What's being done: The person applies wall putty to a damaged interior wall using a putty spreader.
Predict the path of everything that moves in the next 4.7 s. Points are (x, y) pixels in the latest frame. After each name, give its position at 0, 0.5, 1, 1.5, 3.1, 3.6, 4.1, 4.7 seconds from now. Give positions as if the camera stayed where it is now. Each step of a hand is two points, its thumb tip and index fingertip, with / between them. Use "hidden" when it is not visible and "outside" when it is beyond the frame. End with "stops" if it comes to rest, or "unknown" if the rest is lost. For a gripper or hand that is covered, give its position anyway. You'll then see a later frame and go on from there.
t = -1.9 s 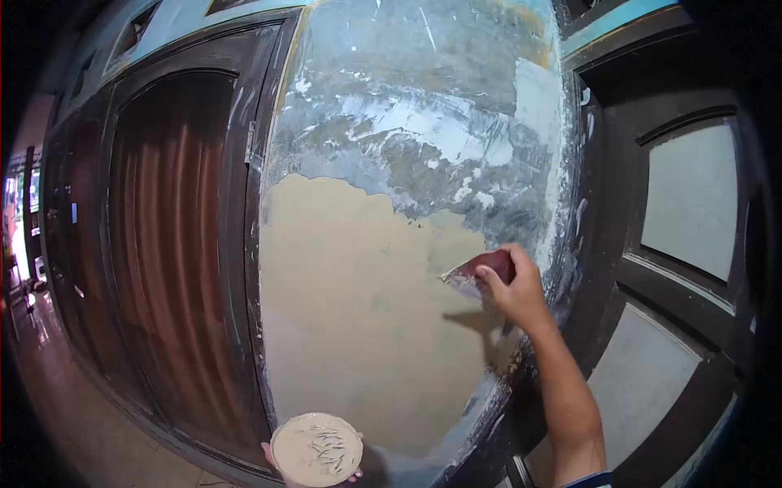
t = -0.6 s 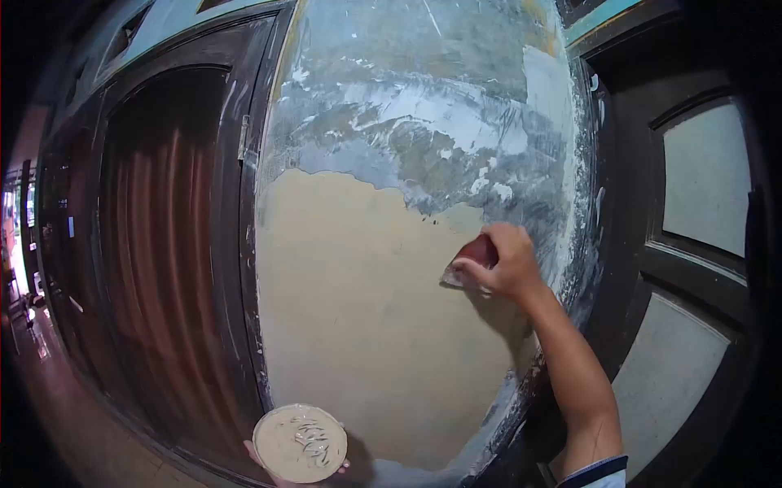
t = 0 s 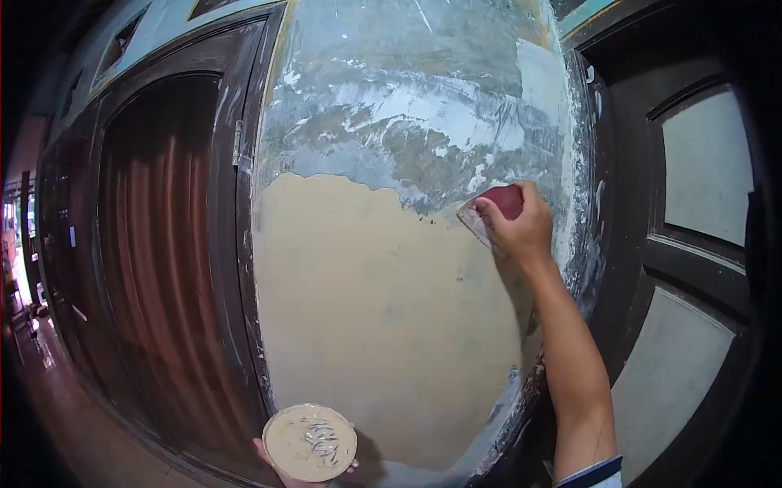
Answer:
red putty spreader: (491, 213) (490, 264) (462, 282) (478, 238) (534, 244) (528, 262) (526, 304) (494, 382)
round tub of beige putty: (310, 443) (310, 446) (306, 447) (311, 444) (337, 454) hidden hidden (346, 456)
left hand: (247, 436)/(285, 410) (255, 440)/(288, 416) (245, 443)/(303, 415) (251, 438)/(307, 413) (271, 431)/(338, 417) unknown
right hand: (473, 213)/(502, 198) (477, 261)/(504, 239) (453, 276)/(480, 254) (466, 237)/(496, 223) (519, 238)/(543, 232) (518, 256)/(543, 244) (515, 301)/(535, 298) (486, 375)/(504, 361)

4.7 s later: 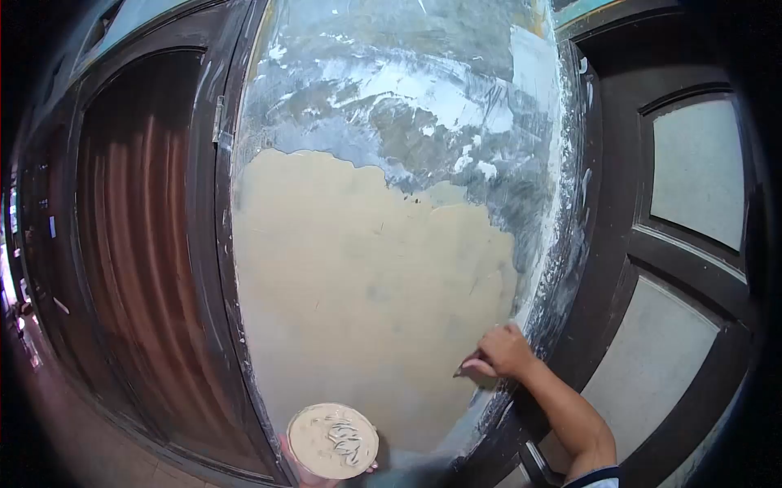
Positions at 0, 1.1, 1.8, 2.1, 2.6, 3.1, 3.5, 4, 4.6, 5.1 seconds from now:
red putty spreader: (478, 364) (447, 319) (429, 366) (429, 367) (440, 243) (419, 159) (418, 158) (411, 161) (404, 169) (423, 135)
round tub of beige putty: (332, 442) (345, 384) (353, 379) (357, 377) (340, 393) (274, 401) (280, 384) (278, 383) (210, 357) (207, 352)
left hand: (272, 431)/(339, 411) (269, 378)/(355, 346) unknown
right hand: (470, 357)/(487, 343) (479, 331)/(454, 322) (457, 396)/(435, 387) (461, 393)/(437, 386) (472, 249)/(462, 231) (403, 157)/(436, 137) (405, 153)/(437, 132) (399, 158)/(429, 134) (388, 163)/(424, 141) (398, 135)/(438, 125)

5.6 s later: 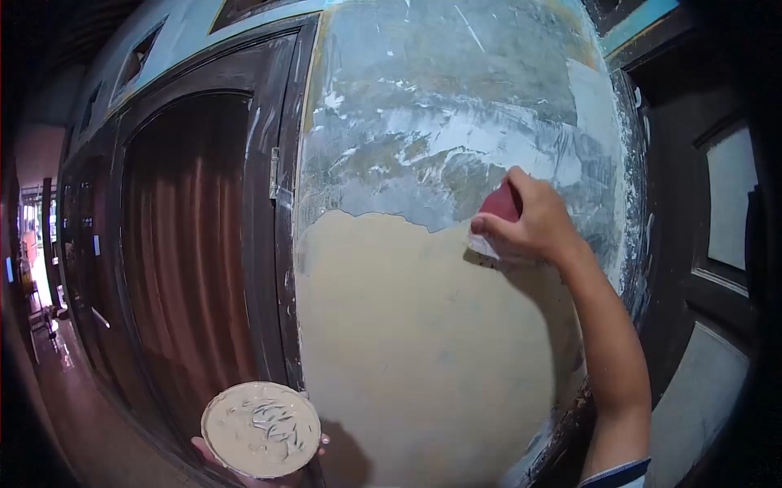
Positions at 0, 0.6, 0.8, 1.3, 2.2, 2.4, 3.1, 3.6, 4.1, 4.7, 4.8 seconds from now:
red putty spreader: (497, 220) (502, 192) (464, 249) (463, 313) (505, 428) (500, 420) (519, 229) (518, 225) (504, 244) (524, 200) (505, 245)
round tub of beige putty: (262, 429) (264, 441) (257, 447) (344, 420) (422, 439) (426, 438) (359, 422) (335, 412) (332, 408) (325, 412) (318, 414)
left hand: (190, 431)/(259, 384) (190, 444)/(261, 397) (186, 452)/(255, 403) (252, 415)/(348, 375) (340, 433)/(421, 398) (339, 434)/(428, 398) (272, 416)/(363, 376) (256, 403)/(340, 368) (252, 400)/(337, 363) (245, 403)/(330, 369) (241, 404)/(323, 370)
right hand: (476, 219)/(510, 192) (478, 194)/(514, 178) (448, 242)/(477, 206) (506, 308)/(481, 301) (548, 439)/(515, 446) (545, 422)/(518, 420) (513, 220)/(532, 197) (503, 221)/(527, 198) (490, 243)/(516, 211) (506, 194)/(534, 181) (492, 234)/(520, 210)

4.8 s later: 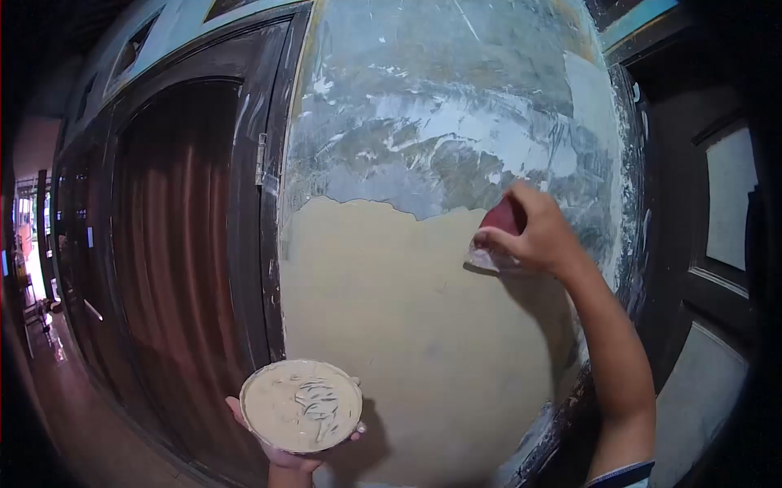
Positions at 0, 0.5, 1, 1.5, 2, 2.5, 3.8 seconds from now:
red putty spreader: (496, 235) (468, 223) (472, 210) (538, 196) (540, 192) (410, 445) outside
round tub of beige putty: (301, 406) (293, 407) (291, 406) (282, 412) (299, 440) (355, 476) outside
left hand: (224, 394)/(306, 361) (219, 397)/(297, 364) (216, 398)/(294, 364) (208, 404)/(282, 369) (226, 429)/(301, 395) (289, 465)/(361, 445) (263, 477)/(303, 463)
right hand: (482, 224)/(513, 200) (459, 222)/(487, 194) (461, 210)/(491, 188) (517, 193)/(546, 181) (524, 173)/(549, 169) (395, 429)/(405, 426) outside

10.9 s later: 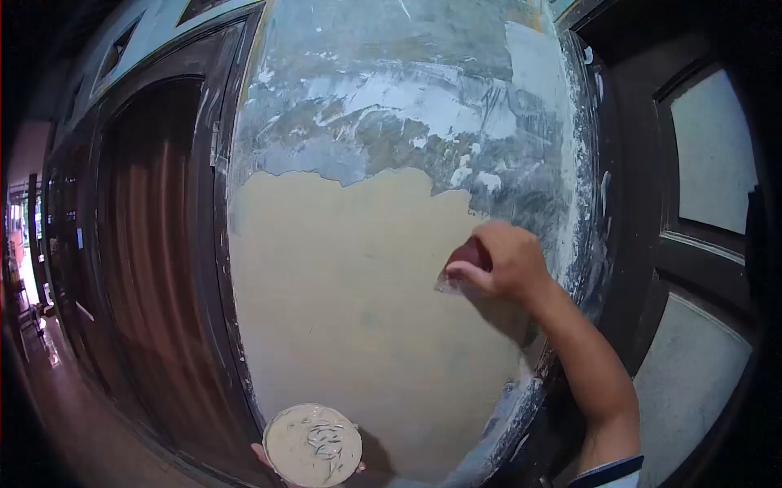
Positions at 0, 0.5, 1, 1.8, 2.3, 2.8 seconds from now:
red putty spreader: (463, 267) (487, 201) (525, 196) (429, 386) (397, 448) (347, 477)
round tub of beige putty: hidden hidden hidden (334, 438) (289, 469) (285, 472)
right hand: (460, 258)/(485, 231) (472, 207)/(503, 193) (511, 180)/(538, 176) (408, 360)/(425, 354) (400, 437)/(412, 431) outside

